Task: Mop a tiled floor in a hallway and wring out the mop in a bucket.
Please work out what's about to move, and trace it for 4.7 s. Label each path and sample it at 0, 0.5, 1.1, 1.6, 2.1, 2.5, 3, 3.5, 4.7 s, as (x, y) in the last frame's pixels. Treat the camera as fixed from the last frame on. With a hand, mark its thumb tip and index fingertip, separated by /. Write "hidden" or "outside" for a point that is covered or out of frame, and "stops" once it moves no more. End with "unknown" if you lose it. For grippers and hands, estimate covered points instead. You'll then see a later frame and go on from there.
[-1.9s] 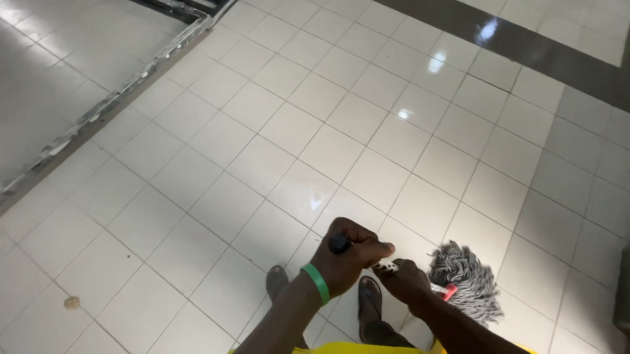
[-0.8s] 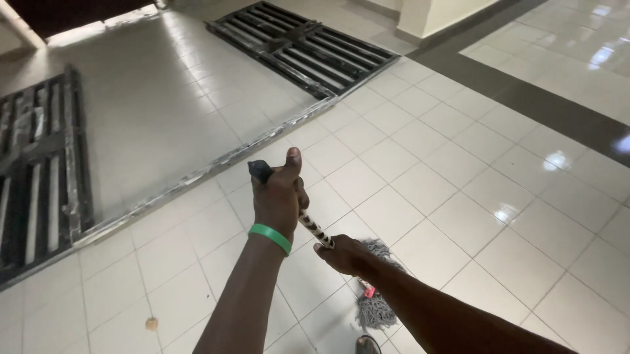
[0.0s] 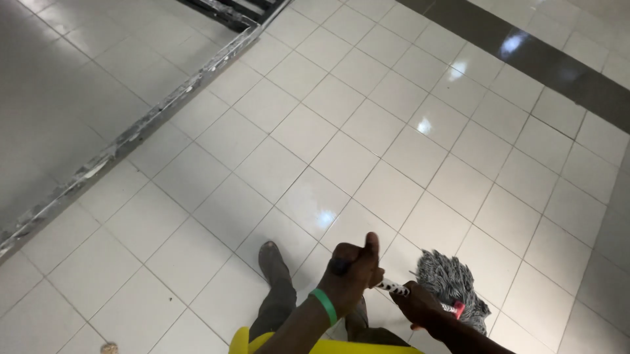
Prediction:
grey string mop with black-and-white patterned handle: (413, 295) (242, 191) (105, 71) (213, 114) (85, 25) (27, 26) (20, 30) outside (64, 128)
left hand: (380, 236)/(356, 272) (149, 85)/(139, 150) outside (116, 41)/(113, 58) outside/(66, 22) outside outside outside outside
right hand: (391, 294)/(402, 301) (258, 205)/(272, 213) (119, 102)/(141, 111) (231, 145)/(244, 149) unknown

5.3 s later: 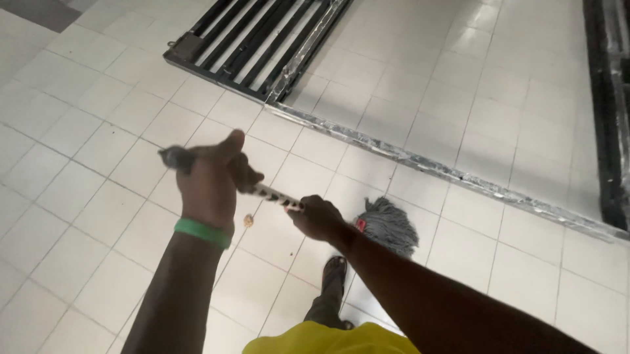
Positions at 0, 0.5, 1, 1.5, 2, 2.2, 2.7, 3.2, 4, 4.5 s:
grey string mop with black-and-white patterned handle: (300, 206) (374, 302) outside outside outside outside outside outside outside outside
left hand: (239, 135)/(232, 173) (334, 217)/(314, 250) (393, 351)/outside outside outside outside outside outside outside outside
right hand: (288, 211)/(303, 222) (351, 284)/(357, 292) outside (294, 310)/(299, 325) outside outside outside outside outside outside

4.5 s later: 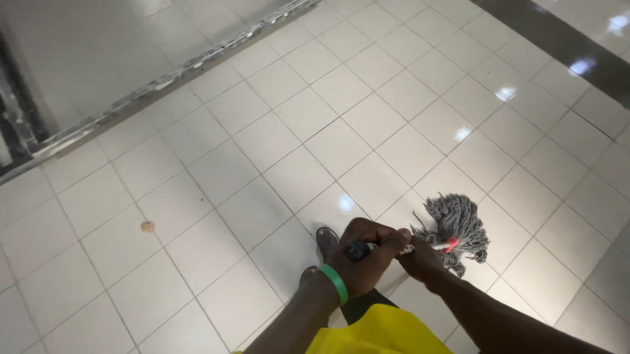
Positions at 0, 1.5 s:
grey string mop with black-and-white patterned handle: (411, 249) (434, 319)
left hand: (407, 237)/(388, 261) (406, 260)/(400, 301)
right hand: (391, 242)/(396, 247) (395, 303)/(399, 303)

